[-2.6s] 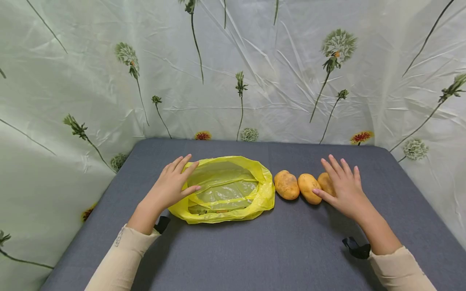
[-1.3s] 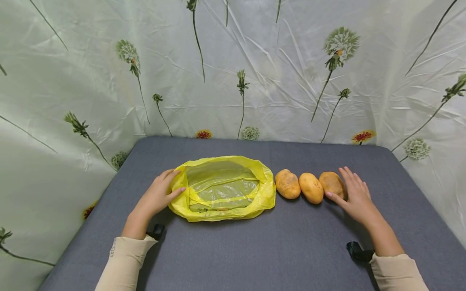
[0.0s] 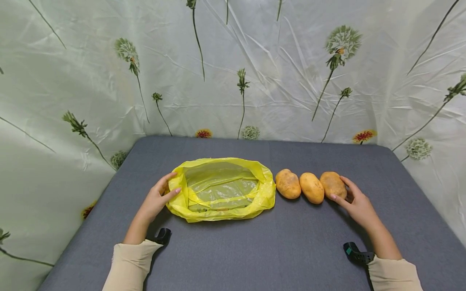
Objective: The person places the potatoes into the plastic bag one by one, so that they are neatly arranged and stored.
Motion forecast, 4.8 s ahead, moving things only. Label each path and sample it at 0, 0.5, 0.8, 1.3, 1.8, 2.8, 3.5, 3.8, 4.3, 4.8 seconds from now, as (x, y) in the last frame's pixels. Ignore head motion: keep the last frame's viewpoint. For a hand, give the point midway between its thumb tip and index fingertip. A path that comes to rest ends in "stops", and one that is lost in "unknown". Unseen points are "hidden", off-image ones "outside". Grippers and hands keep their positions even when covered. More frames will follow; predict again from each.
yellow-brown potato: (333, 185) (335, 180) (334, 177) (328, 173) (314, 167) (269, 164) (239, 174) (229, 176) (216, 182) (205, 186)
right hand: (337, 186) (340, 182) (338, 180) (331, 176) (317, 171) (272, 169) (239, 177) (228, 179) (215, 184) (204, 186)

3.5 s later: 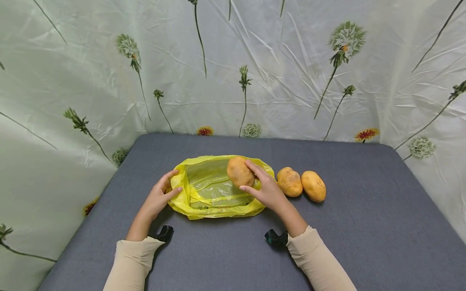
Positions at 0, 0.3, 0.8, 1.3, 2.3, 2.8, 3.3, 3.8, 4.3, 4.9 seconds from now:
yellow-brown potato: (240, 172) (230, 174) (218, 180) (207, 184) (201, 185) stops
right hand: (241, 175) (230, 177) (217, 182) (205, 184) unknown

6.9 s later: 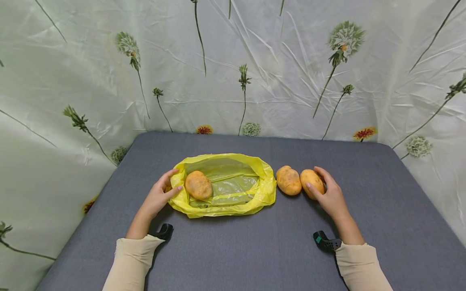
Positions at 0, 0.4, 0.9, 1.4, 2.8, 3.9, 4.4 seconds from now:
smooth oval yellow potato: (312, 184) (313, 183) (313, 183) (315, 181) (310, 176) (280, 171) (265, 173)
right hand: (310, 177) (310, 178) (311, 178) (314, 177) (310, 174) (278, 170) (261, 172)

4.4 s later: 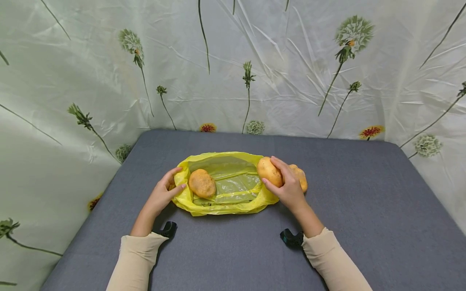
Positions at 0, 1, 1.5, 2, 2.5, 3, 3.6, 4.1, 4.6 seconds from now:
smooth oval yellow potato: (269, 172) (246, 174) (235, 175) (229, 175) (225, 176) stops
right hand: (265, 171) (240, 172) (230, 173) (223, 174) (219, 174) (216, 173) (218, 173) (225, 171) (233, 171)

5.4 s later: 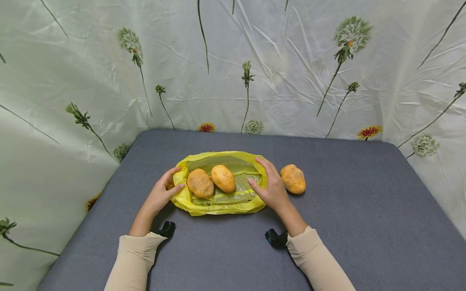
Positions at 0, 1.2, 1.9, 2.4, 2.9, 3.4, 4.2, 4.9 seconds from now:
right hand: (250, 169) (284, 171) (290, 173) (292, 173) (291, 174) (291, 174) (294, 172) (295, 170)

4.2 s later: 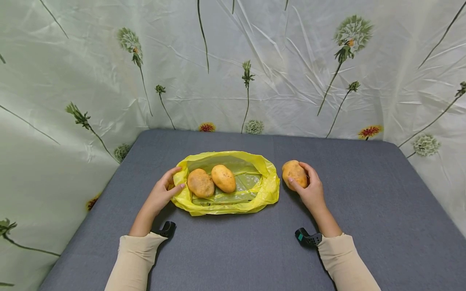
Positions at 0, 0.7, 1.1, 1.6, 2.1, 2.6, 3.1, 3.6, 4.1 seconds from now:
blotchy yellow-brown potato: (295, 175) (295, 172) (293, 170) (283, 168) (267, 169) (256, 172) (250, 175) (248, 177) (248, 178)
right hand: (294, 172) (296, 170) (293, 168) (282, 168) (264, 168) (251, 171) (246, 173) (243, 176) (242, 176)

